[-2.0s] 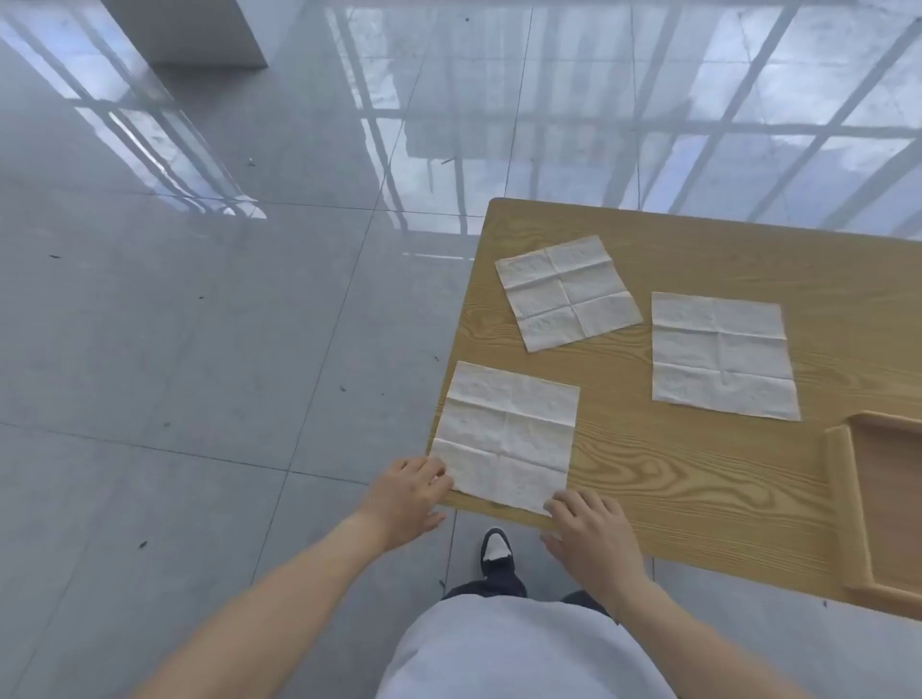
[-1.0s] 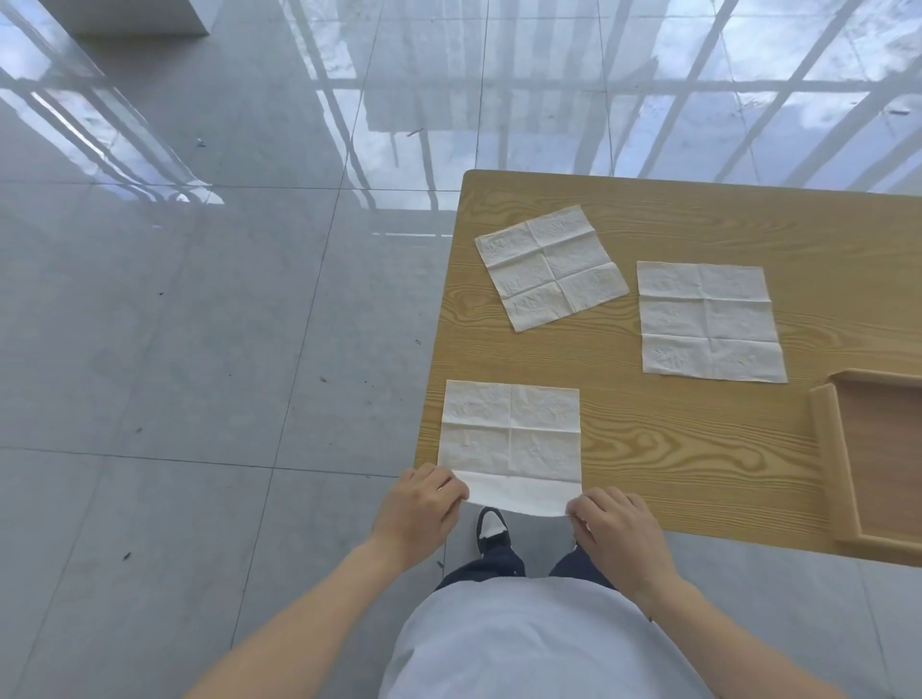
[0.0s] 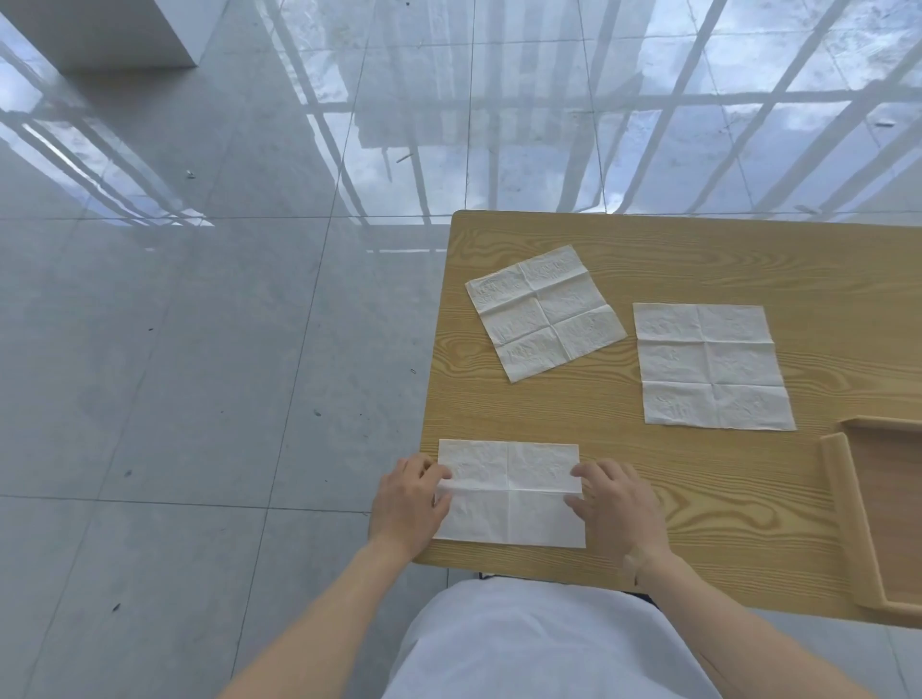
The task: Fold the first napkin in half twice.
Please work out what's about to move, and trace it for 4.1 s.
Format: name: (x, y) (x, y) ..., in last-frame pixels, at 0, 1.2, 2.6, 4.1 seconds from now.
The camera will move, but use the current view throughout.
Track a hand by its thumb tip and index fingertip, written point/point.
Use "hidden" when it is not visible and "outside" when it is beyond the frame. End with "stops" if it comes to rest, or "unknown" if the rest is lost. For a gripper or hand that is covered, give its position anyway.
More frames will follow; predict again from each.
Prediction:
white paper napkin: (509, 493) (523, 468) (520, 494) (513, 494)
left hand: (445, 494)/(446, 479) (455, 467)/(462, 464) (526, 520)/(507, 468) (461, 493)/(452, 475)
right hand: (570, 495)/(574, 477) (588, 484)/(589, 483) (518, 519)/(531, 467) (607, 554)/(640, 490)

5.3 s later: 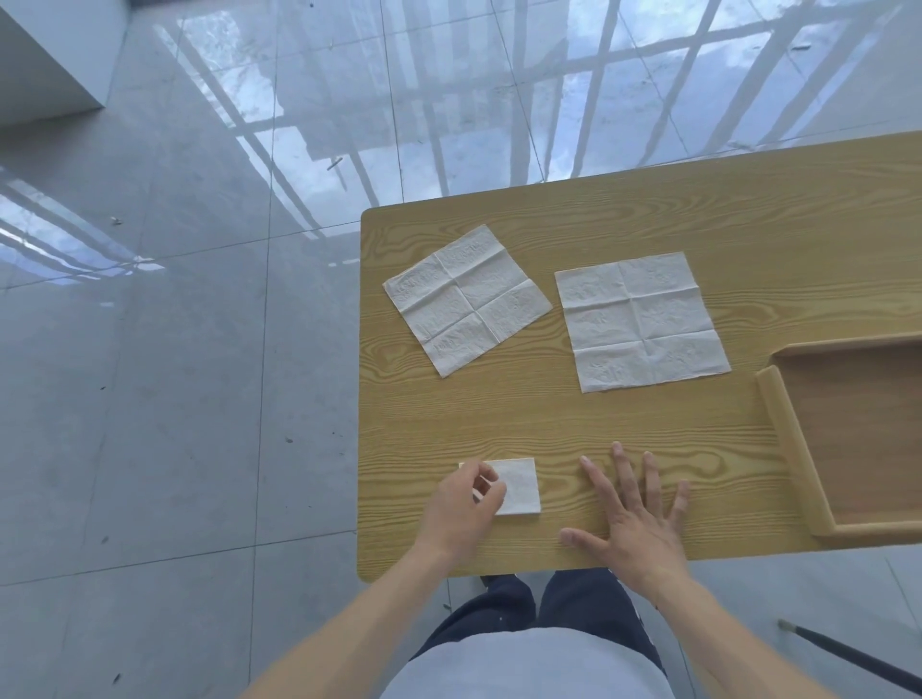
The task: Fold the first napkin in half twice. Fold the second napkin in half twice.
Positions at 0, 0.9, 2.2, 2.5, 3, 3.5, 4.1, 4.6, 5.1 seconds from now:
white paper napkin: (504, 486) (494, 437) stops
white paper napkin: (637, 320) (637, 320) (647, 318) (653, 330) (650, 351) (661, 373) (649, 381) stops
left hand: (501, 487)/(495, 485) (473, 496)/(474, 449) (613, 387)/(604, 376) (594, 412)/(603, 406) (620, 413)/(618, 414) (612, 411)/(610, 418) (578, 385)/(571, 373) (592, 380)/(589, 373) (600, 379)/(593, 368)
right hand: (562, 527)/(589, 457) (532, 509)/(530, 453) (745, 380)/(723, 380) (757, 404)/(739, 400) (735, 430)/(722, 408) (727, 412)/(730, 411) (711, 392)/(707, 375) (704, 389)/(700, 382) (707, 377)/(707, 378)

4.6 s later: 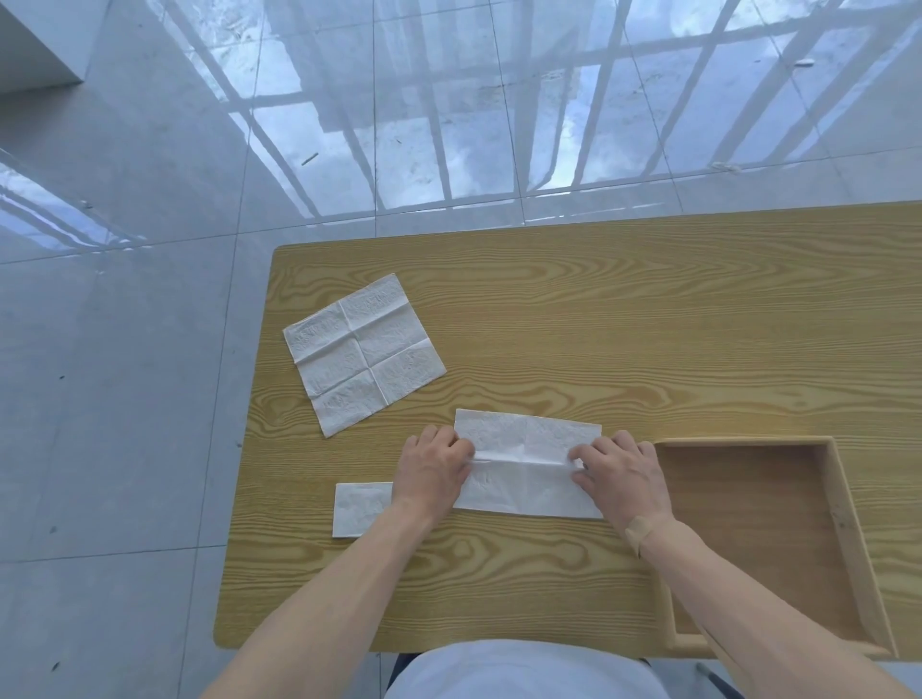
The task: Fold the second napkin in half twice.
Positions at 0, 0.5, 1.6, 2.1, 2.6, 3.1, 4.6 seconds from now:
white paper napkin: (524, 464) (528, 462) (503, 461) (499, 461) (500, 460) (498, 464) (531, 466)
left hand: (469, 457)/(469, 448) (476, 458)/(474, 443) (439, 489)/(441, 485) (502, 493)/(493, 443) (471, 482)/(454, 432) (447, 459)/(442, 416) (547, 471)/(531, 448)
right hand: (580, 476)/(578, 468) (581, 466)/(582, 467) (567, 503)/(569, 492) (507, 492)/(520, 444) (535, 496)/(560, 446) (542, 555)/(581, 496) (541, 559)/(583, 492)

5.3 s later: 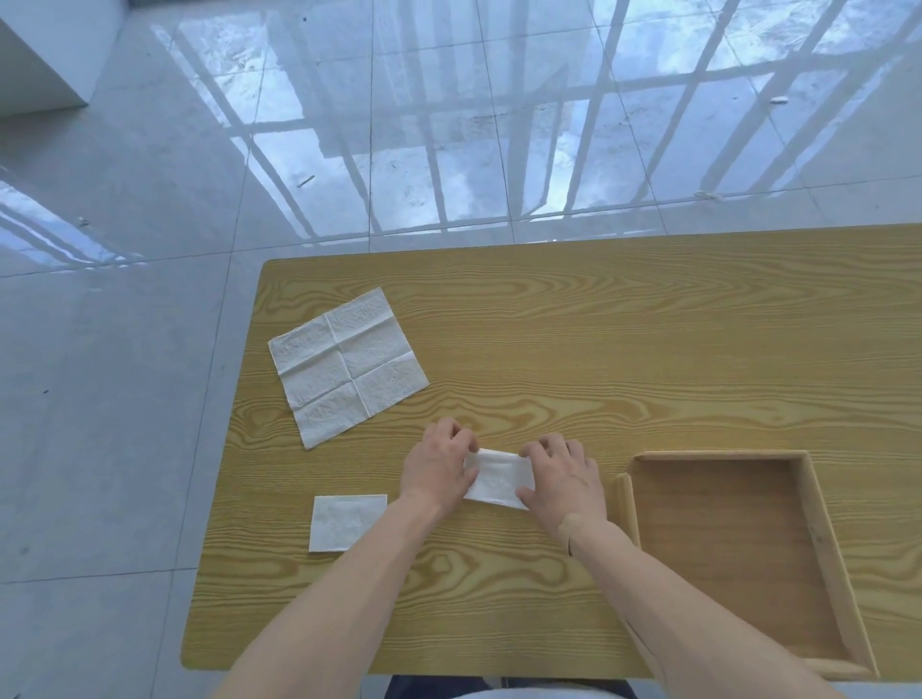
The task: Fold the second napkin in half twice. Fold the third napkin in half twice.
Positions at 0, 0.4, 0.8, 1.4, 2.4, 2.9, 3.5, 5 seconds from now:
white paper napkin: (500, 478) (498, 485) (487, 504) (442, 519) (347, 526) stops
left hand: (472, 463)/(472, 447) (466, 477)/(474, 461) (450, 503)/(453, 493) (403, 529)/(401, 526) (312, 530)/(308, 531) (311, 527)/(307, 531) (314, 524)/(308, 532) (326, 432)/(326, 407)
right hand: (522, 485)/(526, 454) (516, 488)/(513, 461) (512, 517)/(513, 509) (463, 531)/(465, 524) (375, 525)/(377, 527) (374, 521)/(376, 525) (376, 519)/(378, 525) (394, 423)/(388, 389)

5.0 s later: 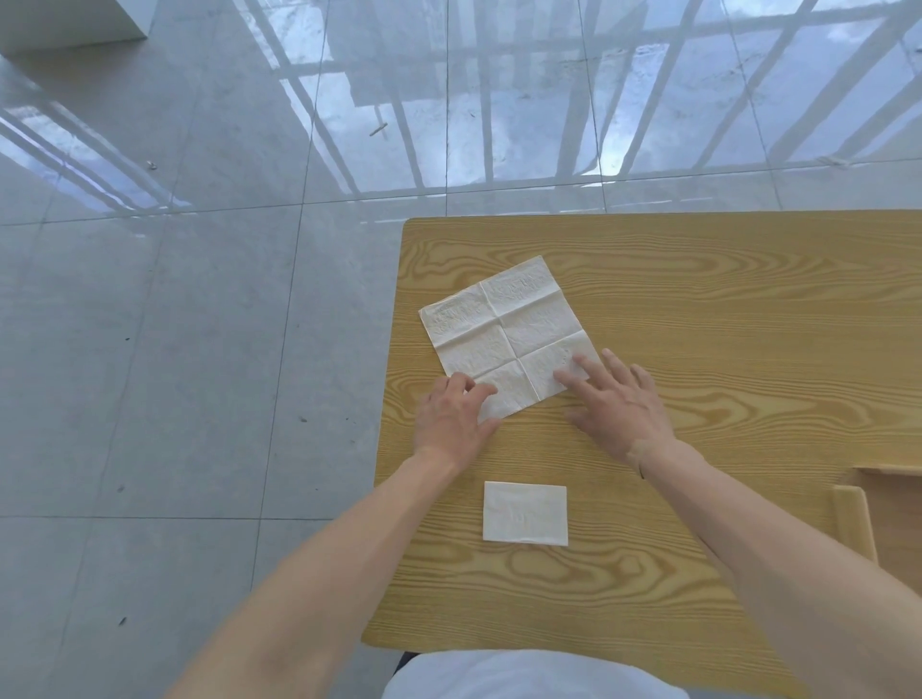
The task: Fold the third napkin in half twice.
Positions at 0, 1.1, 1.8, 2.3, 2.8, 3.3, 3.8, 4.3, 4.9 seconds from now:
white paper napkin: (509, 340) (549, 435) (549, 429) (549, 429) (551, 428) (552, 429) (550, 409) stops
left hand: (498, 414)/(491, 386) (499, 471)/(500, 469) (476, 415)/(475, 419) (489, 423)/(486, 414) (492, 412)/(490, 413) (491, 402)/(489, 400) (482, 376)/(484, 374) (544, 422)/(538, 383) (499, 419)/(488, 376)
right hand: (570, 409)/(559, 370) (605, 496)/(603, 491) (614, 440)/(614, 434) (608, 445)/(608, 433) (606, 440)/(611, 439) (621, 432)/(622, 428) (619, 395)/(616, 393) (556, 433)/(565, 391) (597, 431)/(614, 388)

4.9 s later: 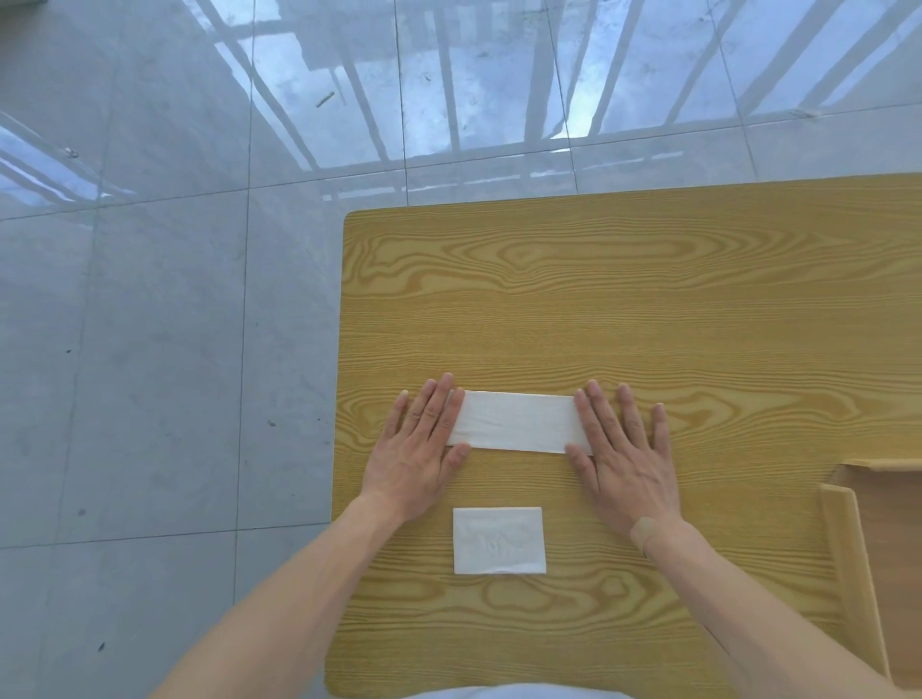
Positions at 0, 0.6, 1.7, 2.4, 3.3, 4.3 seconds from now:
white paper napkin: (519, 422) (518, 422) (541, 421) (566, 417) (556, 421) (527, 444)
left hand: (464, 439)/(451, 389) (454, 422)/(446, 368) (507, 397)/(498, 382) (589, 402)/(569, 380) (516, 416)/(519, 399) (490, 447)/(490, 444)
right hand: (572, 443)/(588, 394) (630, 496)/(664, 446) (631, 496)/(664, 448) (629, 496)/(664, 446) (580, 423)/(588, 392) (551, 452)/(557, 447)

